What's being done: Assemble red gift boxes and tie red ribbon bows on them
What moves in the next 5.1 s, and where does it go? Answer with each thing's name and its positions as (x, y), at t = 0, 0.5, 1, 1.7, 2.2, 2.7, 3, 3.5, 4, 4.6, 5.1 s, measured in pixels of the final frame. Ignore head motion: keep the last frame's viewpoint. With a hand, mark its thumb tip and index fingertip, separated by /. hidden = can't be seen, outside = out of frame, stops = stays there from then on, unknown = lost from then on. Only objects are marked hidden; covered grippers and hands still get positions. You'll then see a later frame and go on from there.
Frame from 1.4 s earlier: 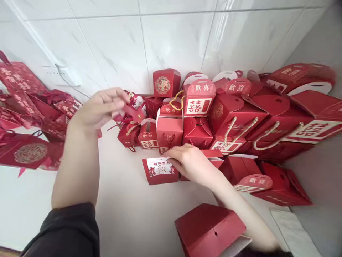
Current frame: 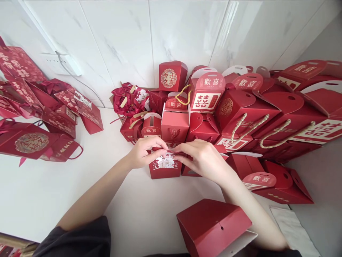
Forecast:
red gift box with illustrated white front: (165, 165) (166, 165) (166, 169) (166, 170) (166, 170) (165, 169) (165, 168) (166, 169) (166, 170) (170, 171) (170, 176)
red ribbon strap: (171, 151) (161, 161) (153, 168) (149, 165) (148, 165) (147, 158) (147, 159) (147, 160) (147, 160) (146, 156) (143, 157)
left hand: (164, 152)/(166, 151) (165, 157)/(164, 155) (168, 162)/(165, 160) (166, 162)/(166, 160) (167, 163)/(167, 161) (167, 158)/(169, 156) (167, 158)/(170, 157) (167, 160)/(169, 159) (168, 159)/(168, 162) (168, 171)/(174, 167) (162, 182)/(168, 177)
right hand: (176, 157)/(175, 154) (181, 160)/(176, 159) (175, 162)/(175, 164) (174, 162)/(175, 165) (173, 162)/(173, 163) (172, 158)/(170, 158) (172, 157)/(171, 157) (174, 159)/(173, 161) (174, 155)/(172, 156) (179, 153)/(169, 157) (170, 171)/(167, 174)

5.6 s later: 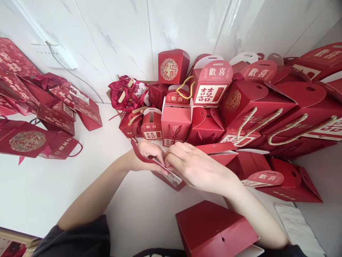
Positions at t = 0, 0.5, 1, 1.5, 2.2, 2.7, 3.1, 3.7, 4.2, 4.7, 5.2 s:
red gift box with illustrated white front: (170, 175) (171, 177) (173, 180) (173, 179) (172, 180) (170, 182) (167, 185) (163, 176) (161, 172) stops
red ribbon strap: (141, 156) (143, 155) (161, 154) (165, 158) (163, 159) (165, 155) (162, 162) (163, 162) (160, 167) (166, 156) (166, 153)
left hand: (168, 176)/(163, 170) (169, 176)/(169, 172) (165, 184)/(167, 173) (167, 181)/(165, 168) (166, 182)/(163, 169) (166, 173)/(163, 153) (163, 169)/(165, 163) (164, 166)/(170, 157) (163, 163)/(166, 158) (165, 160)/(166, 160) (162, 161)/(162, 162)
right hand: (174, 165)/(170, 167) (153, 150)/(138, 145) (169, 148)/(166, 152) (174, 165)/(172, 166) (176, 171)/(171, 173) (174, 171)/(173, 174) (174, 167)/(173, 169) (175, 164)/(173, 167) (172, 168)/(168, 164) (170, 162)/(167, 161) (167, 161)/(169, 162)

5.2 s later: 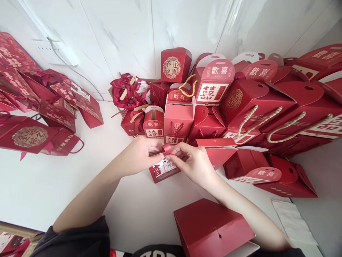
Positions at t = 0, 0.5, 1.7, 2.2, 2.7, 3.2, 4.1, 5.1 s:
red gift box with illustrated white front: (164, 168) (165, 166) (168, 164) (168, 164) (169, 164) (167, 165) (169, 162) (168, 165)
red ribbon strap: (168, 149) (168, 150) (169, 148) (169, 148) (170, 151) (168, 150) (170, 141) (170, 149)
left hand: (165, 156)/(165, 158) (166, 154)/(167, 155) (166, 153)/(165, 157) (165, 154)/(165, 157) (169, 157)/(163, 157) (165, 154)/(163, 158) (170, 152)/(162, 154) (166, 155)/(160, 157)
right hand: (170, 157)/(171, 158) (173, 155)/(171, 150) (171, 156)/(174, 155) (175, 153)/(175, 155) (177, 155)/(175, 157) (174, 157)/(174, 157) (180, 149)/(166, 143) (174, 156)/(177, 161)

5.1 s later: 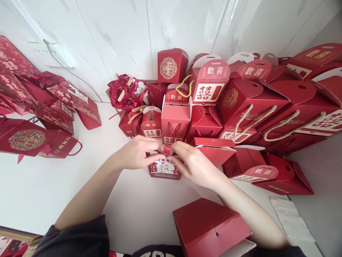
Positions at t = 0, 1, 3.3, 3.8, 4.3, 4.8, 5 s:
red gift box with illustrated white front: (165, 166) (165, 167) (33, 149) (36, 142) stops
plain red gift box with window: (210, 228) (210, 228) (210, 228) (210, 228) (210, 228) (183, 182) (191, 175)
left hand: (163, 156)/(158, 157) (166, 159)/(164, 157) (59, 148)/(43, 155) (65, 143)/(64, 146) (93, 142)/(95, 137) (143, 128)/(142, 128) (181, 166)/(179, 151)
right hand: (171, 157)/(175, 161) (182, 154)/(177, 152) (235, 150)/(233, 145) (238, 153)/(234, 148) (239, 231)/(221, 197) (191, 187)/(176, 170) (204, 169)/(196, 149)

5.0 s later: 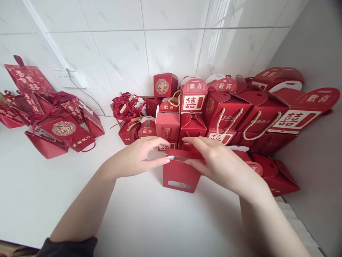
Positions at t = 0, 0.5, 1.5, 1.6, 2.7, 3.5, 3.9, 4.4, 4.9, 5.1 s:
plain red gift box with window: (182, 171) (178, 179) (169, 174) (167, 172) (156, 165) (152, 165) (152, 164) (152, 164) (152, 165) (152, 168)
white illustrated wedding card: (139, 104) (139, 104) (139, 104) (139, 104) (139, 104) (139, 104) (141, 104) (141, 102) (137, 121) (135, 133)
left hand: (169, 156)/(169, 147) (174, 170)/(174, 144) (155, 181)/(167, 149) (153, 176)/(165, 146) (151, 153)/(161, 147) (119, 116)/(122, 114) (144, 113)/(145, 112) (137, 99)/(135, 100) unknown
right hand: (190, 161)/(182, 143) (197, 167)/(190, 167) (193, 167)/(177, 162) (194, 166)/(178, 158) (169, 155)/(158, 151) (161, 163)/(155, 160) (161, 162)/(154, 160) (161, 162)/(154, 159) (162, 162)/(155, 161) (162, 162)/(155, 162)

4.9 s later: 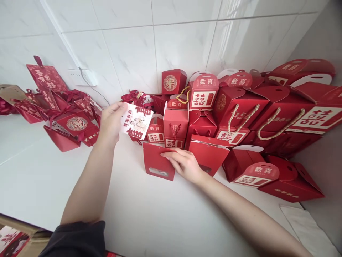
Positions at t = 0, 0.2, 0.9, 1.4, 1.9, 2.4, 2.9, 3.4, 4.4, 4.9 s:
plain red gift box with window: (159, 161) (159, 164) (161, 166) (162, 164) (161, 165) (161, 165) (161, 165) (162, 166) (158, 171) (160, 169)
white illustrated wedding card: (145, 116) (141, 130) (148, 160) (159, 161) (157, 162) (157, 162) (155, 163) (156, 163) (150, 168) (153, 165)
right hand: (170, 158)/(162, 157) (170, 158)/(162, 159) (171, 157)/(173, 137) (172, 153)/(169, 145) (173, 156)/(166, 146) (174, 156)/(163, 150) (171, 157)/(163, 151) (171, 154)/(164, 150) (168, 159)/(165, 141) (171, 158)/(162, 153)

